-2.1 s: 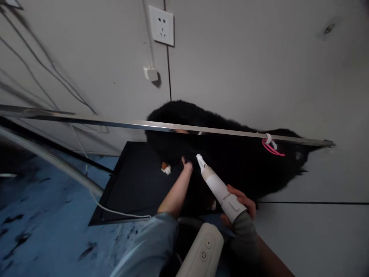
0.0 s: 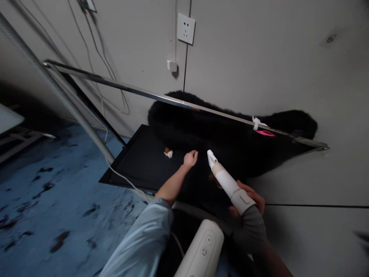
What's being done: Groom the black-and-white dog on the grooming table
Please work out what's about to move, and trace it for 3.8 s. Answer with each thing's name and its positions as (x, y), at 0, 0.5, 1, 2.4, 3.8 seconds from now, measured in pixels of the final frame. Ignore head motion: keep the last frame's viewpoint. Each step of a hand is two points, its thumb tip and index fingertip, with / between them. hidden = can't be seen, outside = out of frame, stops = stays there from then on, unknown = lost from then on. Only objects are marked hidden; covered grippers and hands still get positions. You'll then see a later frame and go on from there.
white dryer nozzle with grey hose: (230, 186) (227, 191) (223, 191) (215, 189) (270, 218)
left hand: (197, 152)/(198, 155) (194, 148)/(195, 150) (187, 172)/(185, 170) (183, 169)/(183, 171) (270, 154)/(277, 150)
right hand: (231, 207)/(248, 198) (228, 211)/(245, 202) (227, 209)/(240, 198) (216, 212)/(232, 202) (246, 236)/(285, 258)

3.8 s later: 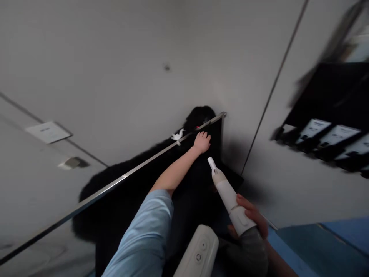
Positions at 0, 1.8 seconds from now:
white dryer nozzle with grey hose: (228, 197) (231, 175)
left hand: (209, 144)/(210, 138) (212, 145)/(213, 149)
right hand: (230, 226)/(245, 214) (232, 193)/(241, 182)

